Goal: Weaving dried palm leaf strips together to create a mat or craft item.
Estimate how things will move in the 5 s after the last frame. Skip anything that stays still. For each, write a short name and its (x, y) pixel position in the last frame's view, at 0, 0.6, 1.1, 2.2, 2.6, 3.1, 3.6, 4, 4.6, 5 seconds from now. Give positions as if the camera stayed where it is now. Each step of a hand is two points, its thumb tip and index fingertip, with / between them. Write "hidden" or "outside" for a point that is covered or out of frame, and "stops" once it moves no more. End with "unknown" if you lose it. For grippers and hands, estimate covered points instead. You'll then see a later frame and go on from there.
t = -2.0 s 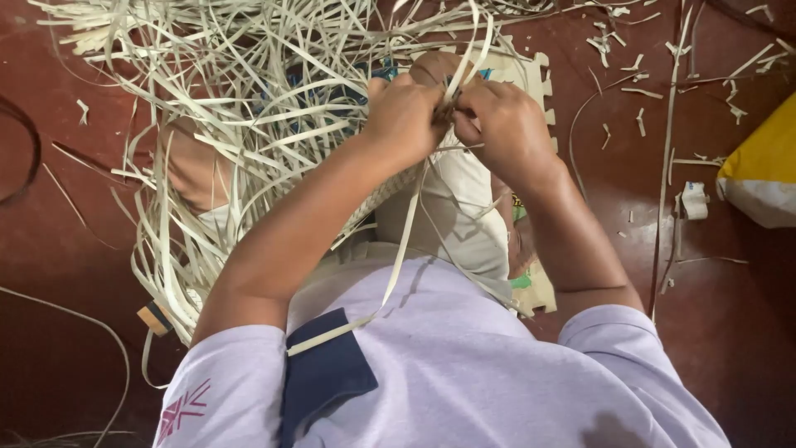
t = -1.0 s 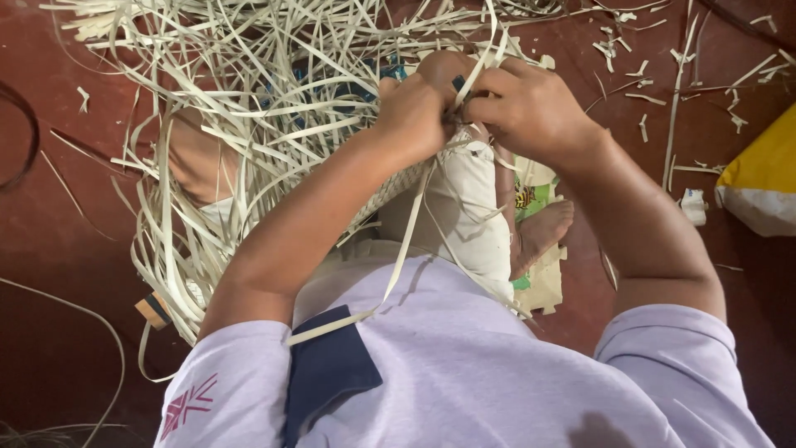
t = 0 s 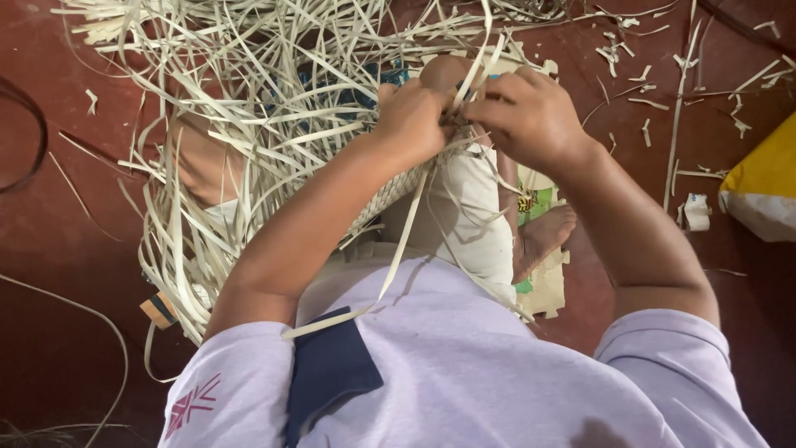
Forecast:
left hand: (453, 130)/(454, 129) (449, 129)/(442, 132) (454, 127)/(447, 124) (448, 123)/(439, 127) (454, 126)/(441, 127) (449, 129)/(438, 139) (449, 132)/(436, 132) (449, 116)/(428, 132) (459, 100)/(436, 128) (449, 118)/(427, 131)
right hand: (495, 100)/(466, 116) (483, 113)/(474, 111) (469, 124)/(476, 115) (478, 136)/(482, 94) (455, 103)/(483, 105) (550, 63)/(572, 15) (510, 135)/(498, 126) (456, 167)/(459, 168) (433, 178)/(429, 170) (462, 163)/(457, 160)

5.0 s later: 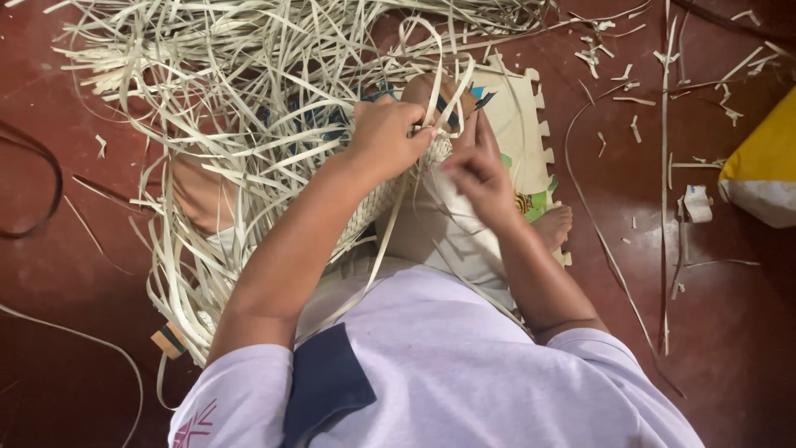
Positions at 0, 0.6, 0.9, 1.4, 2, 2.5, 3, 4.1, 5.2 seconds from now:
left hand: (431, 128)/(411, 142) (439, 127)/(420, 140) (438, 130)/(418, 150) (436, 128)/(413, 142) (440, 128)/(418, 142) (435, 129)/(430, 135) (442, 128)/(424, 144) (432, 136)/(433, 143) (443, 135)/(443, 138)
right hand: (446, 169)/(441, 167) (448, 107)/(458, 107) (428, 163)/(428, 152) (451, 142)/(458, 126) (447, 149)/(456, 146) (462, 124)/(452, 119) (520, 10)/(516, 2) unknown

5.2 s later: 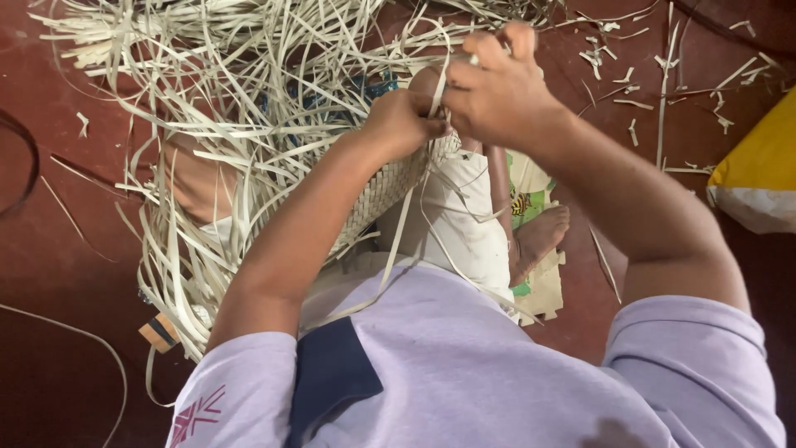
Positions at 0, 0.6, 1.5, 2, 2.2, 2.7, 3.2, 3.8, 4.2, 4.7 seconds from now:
partly woven palm leaf mat: (371, 195) (369, 193) (368, 195) (367, 196) (368, 195) (365, 196) (355, 197) (353, 198) (349, 198) (354, 193)
left hand: (451, 129)/(450, 132) (453, 132)/(410, 125) (450, 132)/(416, 131) (455, 132)/(438, 144) (452, 132)/(429, 131) (450, 118)/(447, 120) (435, 101)/(411, 126) (409, 124)/(402, 131) (404, 120)/(396, 128) (465, 106)/(430, 97)

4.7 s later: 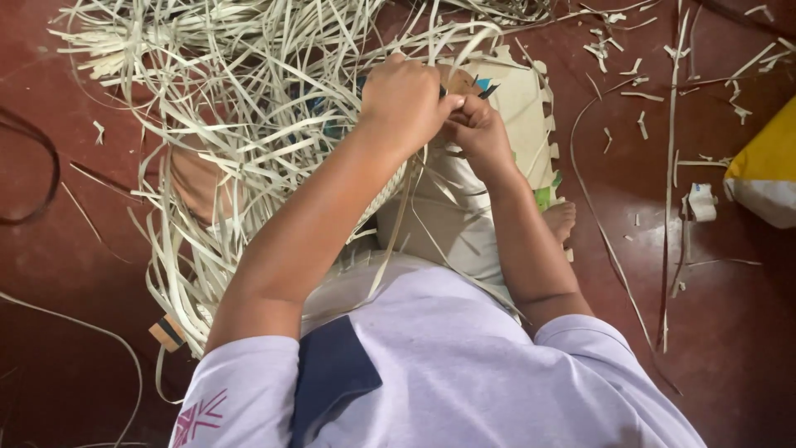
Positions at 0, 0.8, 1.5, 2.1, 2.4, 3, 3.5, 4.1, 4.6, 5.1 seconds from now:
left hand: (461, 102)/(427, 94) (409, 109)/(429, 111) (348, 52)/(367, 106) (428, 109)/(432, 111) (427, 107)/(437, 112) (421, 114)/(440, 115) (441, 112)/(427, 110) (444, 111)/(439, 111) (444, 112)/(441, 113) (442, 112)/(435, 109)
right hand: (433, 122)/(440, 118) (442, 116)/(447, 108) (445, 117)/(452, 104) (442, 124)/(454, 105) (441, 124)/(444, 120) (448, 120)/(441, 118) (446, 119)/(445, 120) (449, 118)/(447, 118) (446, 130)/(447, 119) (442, 119)/(444, 120)

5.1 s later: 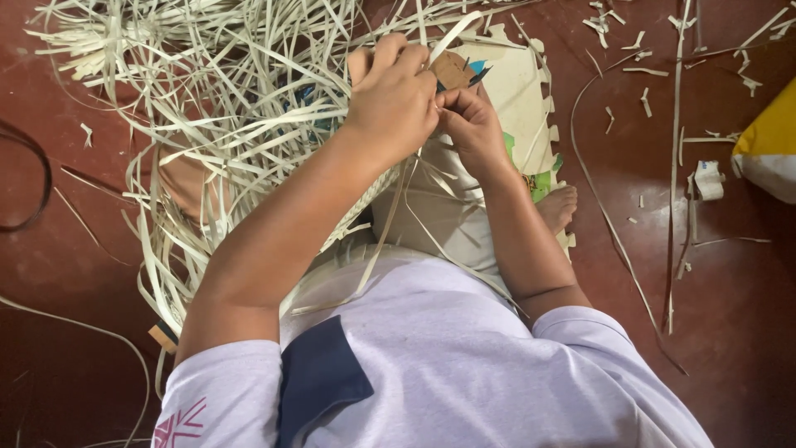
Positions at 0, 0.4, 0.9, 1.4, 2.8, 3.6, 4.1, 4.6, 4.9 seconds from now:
left hand: (432, 102)/(425, 99) (431, 99)/(426, 100) (430, 102)/(426, 105) (427, 110)/(424, 113) (427, 102)/(416, 103) (415, 97)/(392, 101) (432, 100)/(416, 112) (419, 103)/(420, 107) (418, 104)/(407, 109)
right hand: (433, 109)/(434, 110) (435, 108)/(436, 111) (443, 114)/(435, 109) (436, 111)/(440, 115) (434, 106)/(434, 104) (429, 110)/(437, 103) (448, 96)/(446, 99) (488, 57)/(483, 38) (421, 96)/(425, 98)

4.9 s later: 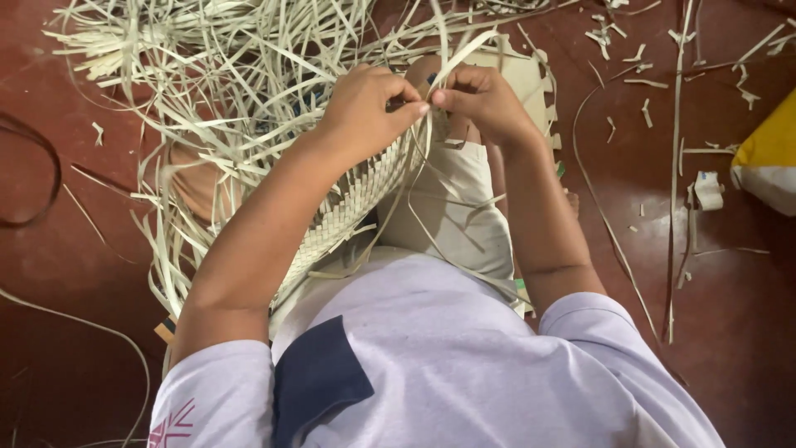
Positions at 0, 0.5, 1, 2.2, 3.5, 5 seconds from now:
left hand: (429, 105)/(417, 111) (409, 106)/(409, 102) (406, 102)/(409, 106) (419, 98)/(417, 108) (417, 106)/(415, 124) (430, 103)/(427, 118)
right hand: (432, 98)/(436, 100) (427, 86)/(444, 99) (439, 88)/(441, 104) (427, 128)/(429, 135) (514, 27)/(504, 17) (451, 51)/(461, 65)

